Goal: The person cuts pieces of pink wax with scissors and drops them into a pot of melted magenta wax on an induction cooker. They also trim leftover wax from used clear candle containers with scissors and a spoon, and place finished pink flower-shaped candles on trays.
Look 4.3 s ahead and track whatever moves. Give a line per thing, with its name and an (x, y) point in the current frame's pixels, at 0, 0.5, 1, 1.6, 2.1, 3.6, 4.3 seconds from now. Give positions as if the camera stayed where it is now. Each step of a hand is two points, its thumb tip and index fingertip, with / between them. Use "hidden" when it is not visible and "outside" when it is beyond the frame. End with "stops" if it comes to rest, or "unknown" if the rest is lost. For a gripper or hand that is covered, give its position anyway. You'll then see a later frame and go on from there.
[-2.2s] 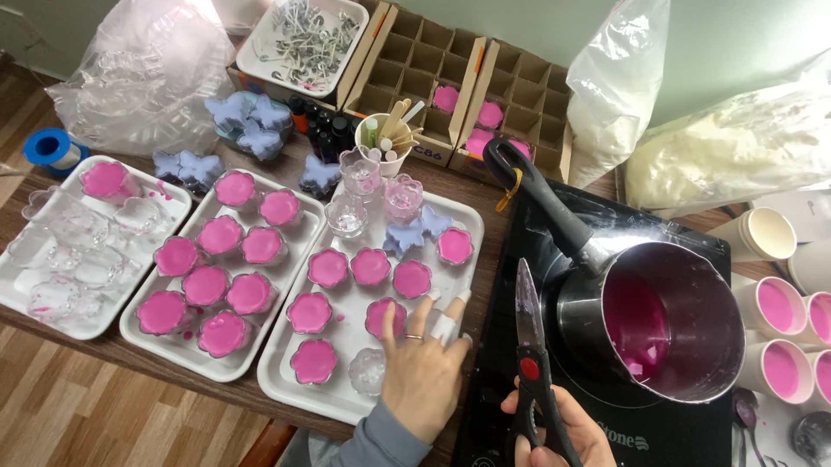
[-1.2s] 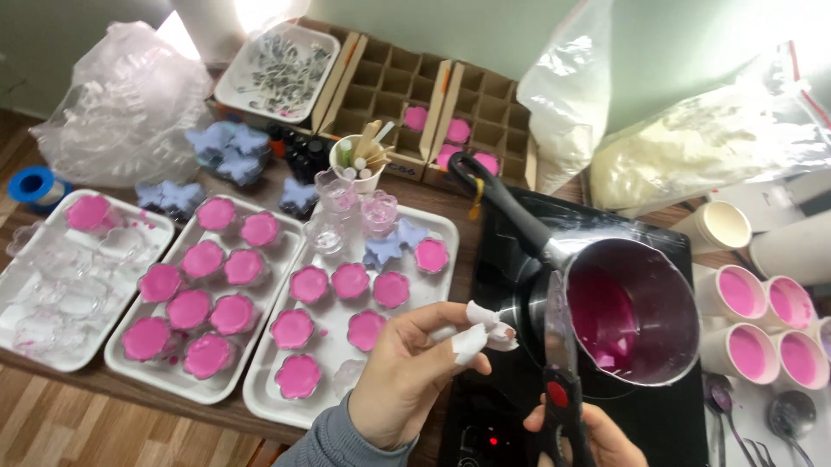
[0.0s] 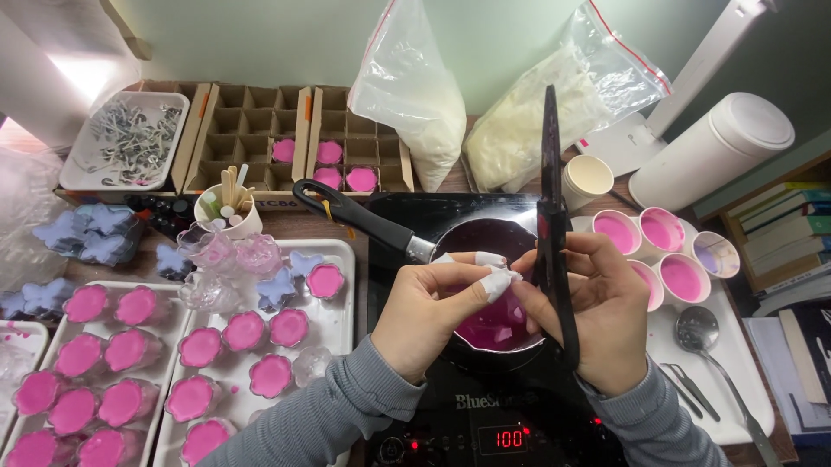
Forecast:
black scissors with red pivot: (552, 231) (553, 236) (543, 232) (540, 242) (546, 241) (491, 321) (392, 352)
crumpled white tissue: (508, 278) (502, 275) (495, 267) (459, 262) (480, 272) (370, 322) hidden
left hand: (496, 284)/(503, 281) (484, 279)/(497, 278) (474, 270)/(489, 272) (440, 265)/(459, 257) (467, 277)/(483, 270) (369, 338)/(369, 326) (308, 333)/(290, 296)
right hand: (522, 285)/(546, 237) (522, 289)/(544, 237) (516, 288)/(537, 237) (542, 287)/(547, 241) (522, 303)/(541, 247) (491, 390)/(484, 329) (398, 397)/(401, 365)

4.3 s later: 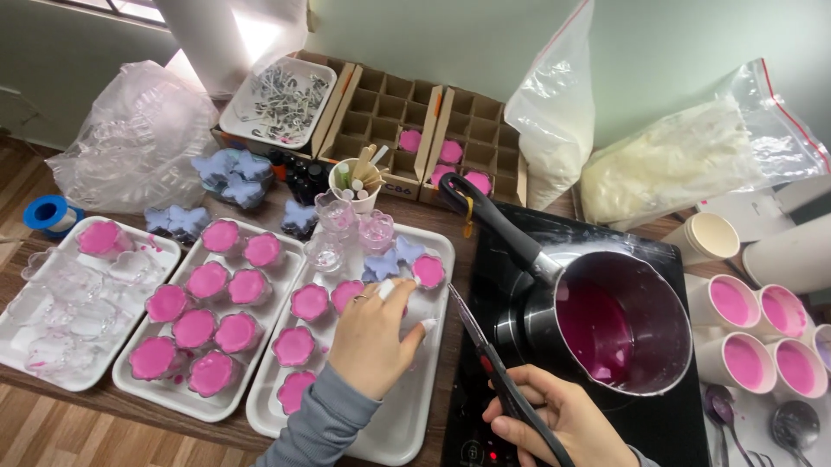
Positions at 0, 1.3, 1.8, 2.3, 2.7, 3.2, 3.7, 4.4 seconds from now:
black scissors with red pivot: (493, 370) (517, 356) (596, 391) (558, 383) (613, 391) (707, 404) (698, 378) (701, 363)
clear flower-shaped cup of pink wax: (427, 271) (437, 300) (498, 369) (581, 434) (602, 434) (644, 357) (622, 295) (618, 288)
crumpled white tissue: hidden hidden (515, 349) (622, 401) (639, 408) (658, 320) hidden hidden
left hand: (424, 327)/(414, 287) (458, 324)/(431, 281) (509, 403)/(510, 357) (590, 456)/(606, 425) (614, 457)/(628, 427) (649, 407)/(655, 318) (620, 305)/(642, 262) (610, 268)/(620, 256)
right hand: (497, 417)/(496, 385) (518, 408)/(514, 368) (590, 446)/(579, 402) (586, 441)/(594, 432) unknown

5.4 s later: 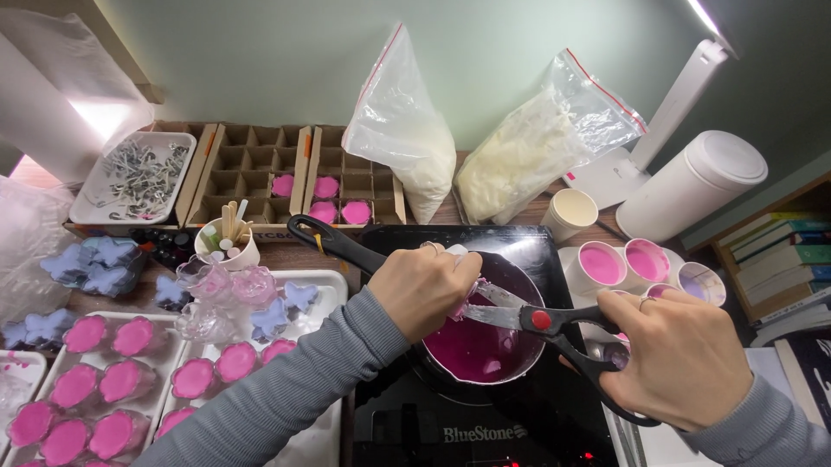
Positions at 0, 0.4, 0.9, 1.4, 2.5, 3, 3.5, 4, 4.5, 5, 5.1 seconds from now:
black scissors with red pivot: (545, 322) (538, 322) (535, 320) (530, 319) (526, 323) (526, 320) (539, 312) (564, 320) (571, 336) (577, 331) (575, 330)
clear flower-shaped cup of pink wax: (461, 298) (462, 299) (466, 300) (464, 300) (465, 301) (478, 291) (490, 286) (478, 281) (464, 274) stops
left hand: (462, 279)/(452, 273) (456, 278)/(452, 270) (461, 282)/(456, 273) (459, 283)/(454, 272) (465, 293)/(451, 275) (467, 271)/(458, 267) (482, 278)/(471, 266) (472, 254)/(467, 250) (449, 275)/(456, 242) (471, 305)/(472, 247) (483, 314)/(486, 256)
right hand: (579, 356)/(614, 319) (580, 360)/(611, 327) (587, 356)/(607, 328) (590, 360)/(601, 323) (577, 350)/(597, 332) (581, 350)/(595, 335) (605, 345)/(621, 336) (644, 357)/(648, 338) (616, 383)/(667, 369) (639, 373)/(668, 364) (635, 372)/(668, 365)

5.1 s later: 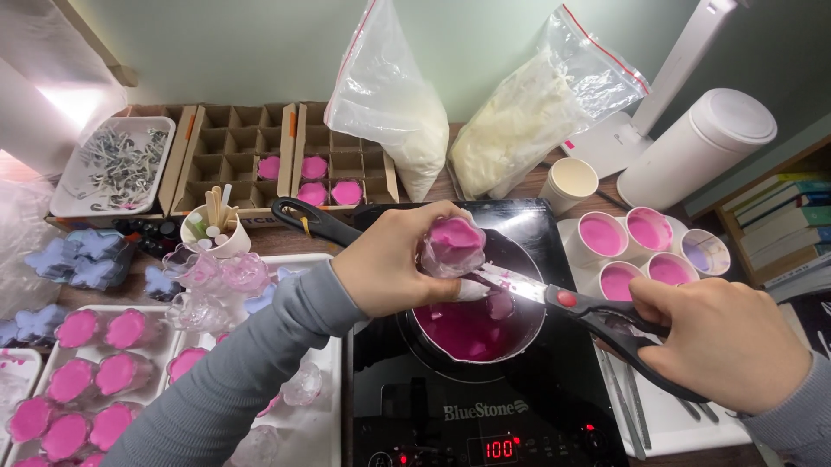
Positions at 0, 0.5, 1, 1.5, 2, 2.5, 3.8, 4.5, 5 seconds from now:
black scissors with red pivot: (573, 302) (576, 303) (599, 311) (575, 314) (568, 309) (561, 304) (538, 299) (536, 297) (531, 298)
clear flower-shaped cup of pink wax: (453, 245) (446, 236) (440, 261) (448, 271) (451, 265) (456, 269) (465, 277) stops
crumpled white tissue: hidden (468, 253) (460, 235) hidden hidden hidden hidden hidden hidden
left hand: (475, 291)/(476, 230) (452, 213)/(469, 234) (453, 294)/(461, 235) (454, 285)/(463, 238) (445, 257)/(461, 224) (448, 260)/(460, 230) (450, 264)/(457, 250) (451, 265)/(454, 251) (445, 265)/(448, 251)
right hand: (633, 342)/(668, 333) (607, 349)/(674, 344) (623, 360)/(683, 348) (618, 362)/(670, 345) (646, 368)/(666, 328) (645, 355)/(665, 327) (583, 327)/(633, 314) (583, 329)/(629, 317) (580, 333)/(623, 320)

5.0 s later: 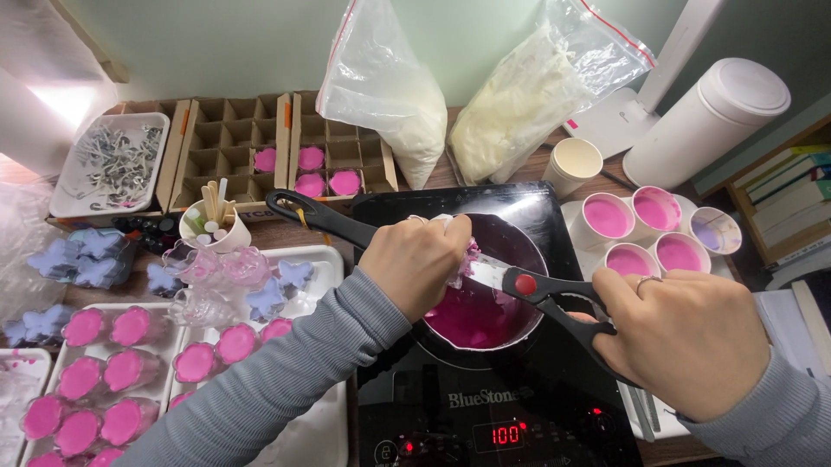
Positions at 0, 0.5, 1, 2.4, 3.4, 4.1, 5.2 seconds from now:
black scissors with red pivot: (531, 287) (531, 289) (535, 284) (567, 285) (544, 284) (558, 285) (562, 288)
clear flower-shaped cup of pink wax: (462, 262) (467, 266) (471, 269) (446, 251) (454, 265) (466, 264) (441, 253)
left hand: (442, 255)/(445, 241) (460, 250)/(451, 244) (463, 269)/(455, 243) (456, 275)/(434, 220) (426, 270)/(437, 245) (456, 233)/(450, 232) (429, 263)/(440, 220)
right hand: (582, 322)/(626, 307) (584, 328)/(620, 308) (596, 321)/(618, 302) (636, 331)/(662, 293) (604, 318)/(630, 280) (624, 323)/(636, 280) (624, 312)/(643, 265)

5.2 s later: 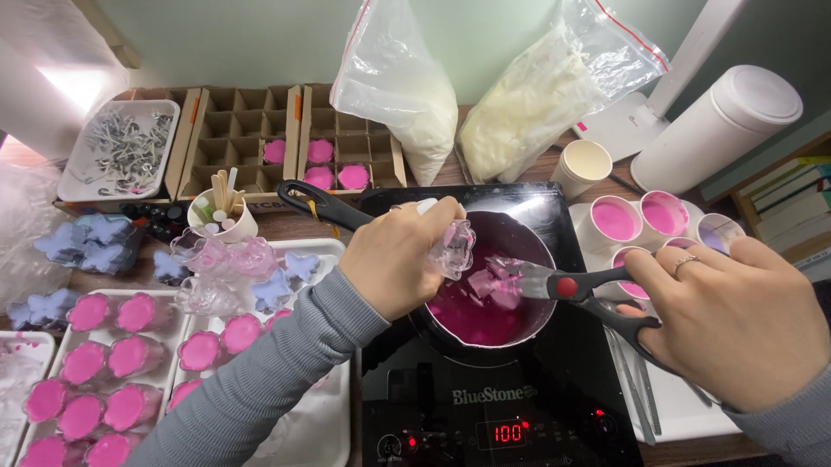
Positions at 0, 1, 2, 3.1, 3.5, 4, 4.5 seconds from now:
black scissors with red pivot: (571, 288) (561, 296) (550, 292) (551, 292) (550, 292) (550, 290) (538, 288)
left hand: (440, 259)/(452, 216) (442, 245)/(465, 218) (448, 247)/(476, 222) (441, 234)/(458, 205) (440, 237)/(457, 209) (444, 239)/(466, 213) (459, 243)/(469, 220)
right hand: (633, 314)/(654, 268) (637, 341)/(663, 330) (608, 329)/(639, 315) (610, 337)/(640, 325) (609, 339)/(641, 328) (603, 336)/(638, 326) (582, 333)/(628, 326)

